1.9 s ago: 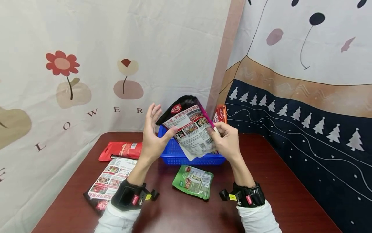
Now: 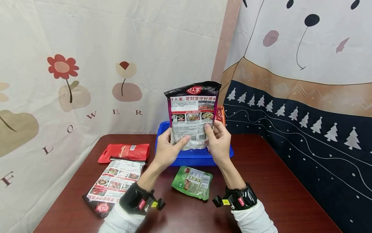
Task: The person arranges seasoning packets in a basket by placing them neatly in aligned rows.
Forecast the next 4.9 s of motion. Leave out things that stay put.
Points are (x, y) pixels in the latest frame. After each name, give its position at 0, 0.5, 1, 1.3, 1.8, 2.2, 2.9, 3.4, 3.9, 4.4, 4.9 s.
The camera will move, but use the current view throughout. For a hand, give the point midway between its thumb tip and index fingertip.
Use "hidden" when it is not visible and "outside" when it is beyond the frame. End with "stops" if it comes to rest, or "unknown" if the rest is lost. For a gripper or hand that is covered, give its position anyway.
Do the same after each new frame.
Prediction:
purple and cream seasoning packet: (192, 117) (194, 118) (191, 118) (193, 119) (194, 123) (194, 122) (195, 123) (198, 122) (207, 120) (215, 118) (218, 117)
left hand: (189, 133) (186, 133) (179, 128) (177, 129) (180, 133) (182, 135) (184, 135) (192, 139) (178, 129) (164, 123) (160, 134)
right hand: (207, 123) (212, 117) (208, 120) (206, 122) (207, 122) (209, 121) (212, 121) (215, 120) (222, 117) (227, 116) (229, 115)

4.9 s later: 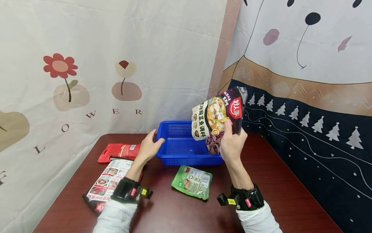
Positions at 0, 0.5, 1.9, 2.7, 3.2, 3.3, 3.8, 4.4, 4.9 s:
purple and cream seasoning packet: (218, 117) (218, 116) (205, 126) (199, 132) (200, 132) (200, 132) (202, 132) (199, 135) (199, 135)
right hand: (229, 114) (228, 115) (211, 121) (204, 129) (203, 130) (203, 130) (203, 122) (204, 117) (204, 112)

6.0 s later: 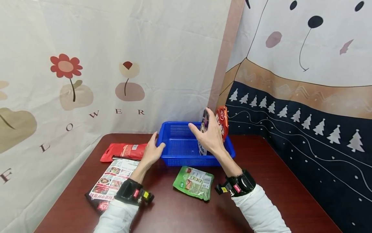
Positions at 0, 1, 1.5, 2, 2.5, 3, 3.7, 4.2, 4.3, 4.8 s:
dark brown and red seasoning packet: (112, 184) (112, 184) (112, 184) (112, 184) (117, 183) (118, 181) (119, 177) (121, 173) (121, 172) (133, 162)
left hand: (160, 137) (127, 140) (119, 147) (118, 158) (117, 168) (118, 163) (118, 155) (122, 150) (123, 149) (130, 140)
right hand: (199, 115) (152, 150) (135, 164) (137, 166) (141, 165) (145, 167) (138, 166) (136, 165) (137, 164) (147, 154)

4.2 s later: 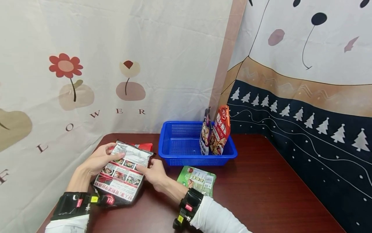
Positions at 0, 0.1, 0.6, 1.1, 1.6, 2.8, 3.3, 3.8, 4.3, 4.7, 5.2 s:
dark brown and red seasoning packet: (122, 174) (123, 173) (135, 163) (162, 152) (182, 146) (192, 154) (193, 159) (192, 161) (189, 154) (183, 145) (172, 127)
left hand: (123, 150) (124, 149) (131, 141) (153, 132) (169, 127) (182, 144) (187, 158) (185, 157) (179, 152) (169, 143) (160, 132)
right hand: (137, 165) (138, 164) (148, 154) (180, 146) (193, 131) (194, 145) (193, 148) (192, 149) (195, 138) (205, 128) (212, 120)

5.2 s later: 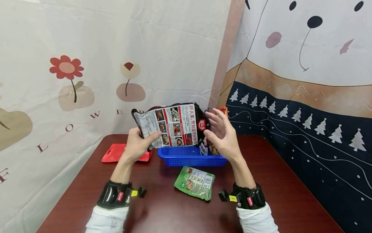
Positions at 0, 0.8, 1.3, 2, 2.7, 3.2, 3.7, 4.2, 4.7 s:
dark brown and red seasoning packet: (171, 126) (177, 120) (183, 122) (186, 123) (187, 137) (187, 141) stops
left hand: (160, 132) (167, 128) (174, 131) (175, 132) (174, 135) (180, 149) stops
right hand: (210, 120) (201, 122) (205, 120) (208, 120) (203, 132) stops

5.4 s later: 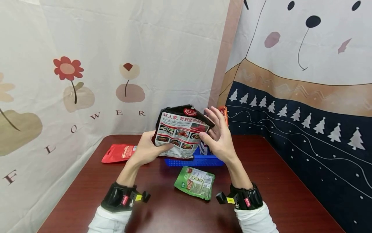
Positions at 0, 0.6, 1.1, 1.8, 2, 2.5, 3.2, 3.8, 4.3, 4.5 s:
dark brown and red seasoning packet: (181, 133) (175, 121) (178, 122) (180, 128) (181, 129) (181, 130) (183, 129) (197, 124) (201, 126) (202, 131)
left hand: (174, 141) (166, 130) (161, 128) (169, 131) (169, 132) (171, 134) (172, 133) (184, 138) (165, 126) (163, 129)
right hand: (208, 120) (205, 120) (198, 126) (192, 128) (192, 128) (191, 131) (194, 132) (200, 127) (207, 127) (207, 131)

